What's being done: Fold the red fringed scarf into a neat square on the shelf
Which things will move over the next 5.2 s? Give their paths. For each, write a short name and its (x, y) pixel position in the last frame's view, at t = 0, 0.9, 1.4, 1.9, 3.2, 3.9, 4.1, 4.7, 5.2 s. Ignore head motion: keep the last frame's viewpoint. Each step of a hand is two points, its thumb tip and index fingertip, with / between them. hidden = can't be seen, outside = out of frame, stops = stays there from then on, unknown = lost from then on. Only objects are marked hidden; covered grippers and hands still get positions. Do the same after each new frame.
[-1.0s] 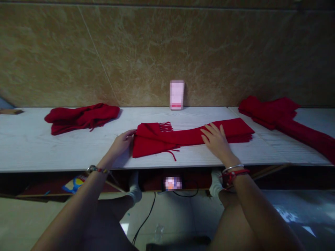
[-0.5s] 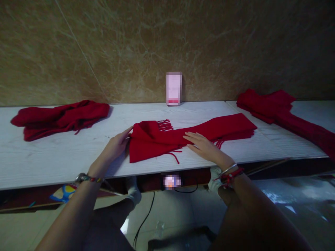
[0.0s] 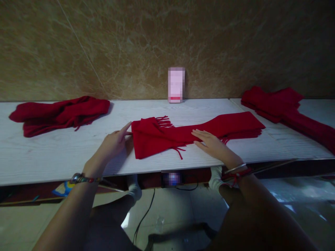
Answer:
red fringed scarf: (187, 135) (191, 132) (188, 134) (186, 133) (181, 134) stops
left hand: (125, 137)/(131, 123) (131, 139)/(130, 129) (119, 140)/(119, 127) unknown
right hand: (194, 142)/(188, 134) (201, 139)/(196, 132) (202, 138)/(196, 132) (202, 138)/(195, 133) (193, 137)/(185, 133) (196, 136)/(184, 133) stops

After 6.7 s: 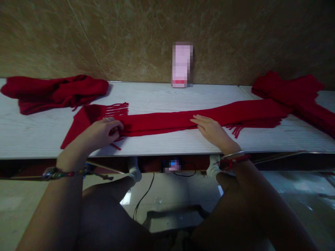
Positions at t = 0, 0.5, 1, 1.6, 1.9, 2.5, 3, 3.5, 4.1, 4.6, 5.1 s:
left hand: (117, 131)/(122, 130) (116, 136)/(121, 135) (148, 132)/(152, 123) (133, 134)/(155, 124) (133, 134)/(155, 126) (149, 134)/(162, 126) (162, 131)/(167, 122) (162, 127)/(173, 122) (161, 127)/(172, 122) (165, 128)/(174, 124) (171, 125)/(176, 122)
right hand: (197, 124)/(187, 121) (199, 125)/(187, 121) (190, 126)/(180, 121) (192, 125)/(179, 121) (193, 126)/(178, 122) (186, 128)/(174, 121) (191, 131)/(183, 122) (189, 130)/(182, 123) (190, 128)/(183, 121) (190, 125)/(182, 122) (203, 121)/(195, 122)

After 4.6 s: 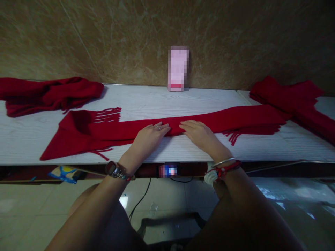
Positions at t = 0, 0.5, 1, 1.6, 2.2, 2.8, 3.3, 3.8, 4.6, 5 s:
red fringed scarf: (175, 125) (178, 125) (177, 126) (174, 126) (170, 127) (171, 127) (172, 127) (170, 127) (167, 127) (167, 127)
left hand: (159, 133)/(169, 129) (165, 130)/(171, 127) (165, 133)/(171, 129) (160, 131)/(159, 123) (150, 132)/(147, 122) (151, 130)/(147, 122) (164, 132)/(160, 121) (150, 135)/(154, 125) (143, 136)/(143, 123) (152, 139)/(154, 128)
right hand: (185, 131)/(177, 127) (199, 126)/(191, 127) (198, 130)/(190, 130) (198, 130)/(189, 124) (161, 130)/(156, 120) (206, 124)/(204, 115) (189, 128)/(185, 119) (185, 130)/(180, 119) (175, 136)/(168, 128) (176, 135)/(167, 129)

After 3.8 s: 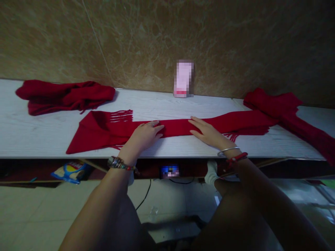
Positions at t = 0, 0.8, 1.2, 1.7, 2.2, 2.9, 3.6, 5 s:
left hand: (161, 134)/(163, 126) (155, 135)/(153, 124) (163, 138)/(163, 128) (163, 132)/(162, 123) (162, 132)/(161, 123) (180, 133)/(177, 123) (174, 132)/(159, 121) (173, 132)/(171, 124)
right hand: (191, 130)/(186, 121) (183, 136)/(175, 129) (184, 135)/(175, 130) (175, 130)/(170, 122) (196, 129)/(192, 122) (197, 130)/(193, 123) (194, 132)/(189, 122) (209, 130)/(205, 123)

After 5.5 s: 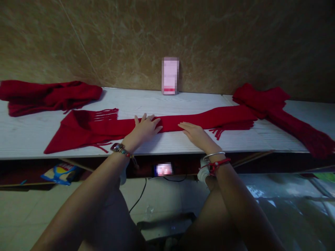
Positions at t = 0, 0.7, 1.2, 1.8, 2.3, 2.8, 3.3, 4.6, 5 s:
red fringed scarf: (171, 123) (173, 124) (173, 125) (176, 125) (178, 124) (179, 123) (226, 96) (168, 119) (165, 115)
left hand: (161, 125)/(160, 120) (172, 119)/(173, 116) (172, 120)/(170, 120) (173, 118)/(174, 117) (180, 117)/(181, 118) (179, 116)/(180, 116) (237, 69)/(240, 67) (164, 122)/(171, 110) (165, 115)/(169, 98)
right hand: (184, 131)/(175, 126) (189, 129)/(176, 125) (183, 127)/(179, 128) (186, 126)/(182, 128) (187, 127)/(184, 130) (188, 126)/(185, 129) (262, 82)/(255, 77) (195, 116)/(188, 108) (193, 90)/(182, 82)

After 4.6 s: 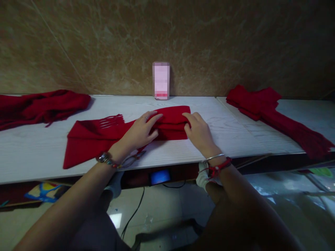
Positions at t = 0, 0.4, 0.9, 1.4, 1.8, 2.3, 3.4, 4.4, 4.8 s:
red fringed scarf: (160, 127) (157, 123) (151, 127) (151, 127) (151, 127) (152, 127) (149, 128) (145, 129) (146, 129)
left hand: (156, 130)/(163, 117) (156, 123)/(160, 104) (144, 130)/(153, 112) (149, 131)/(155, 115) (148, 128)/(150, 114) (148, 124)/(152, 113) (140, 124)/(152, 118) (156, 122)/(158, 113) (159, 127)/(156, 114)
right hand: (188, 123)/(180, 114) (184, 97)/(172, 89) (185, 129)/(177, 119) (184, 125)/(175, 115) (177, 122)/(168, 116) (176, 120)/(166, 115) (180, 124)/(170, 120) (170, 116)/(166, 109) (182, 115)/(178, 104)

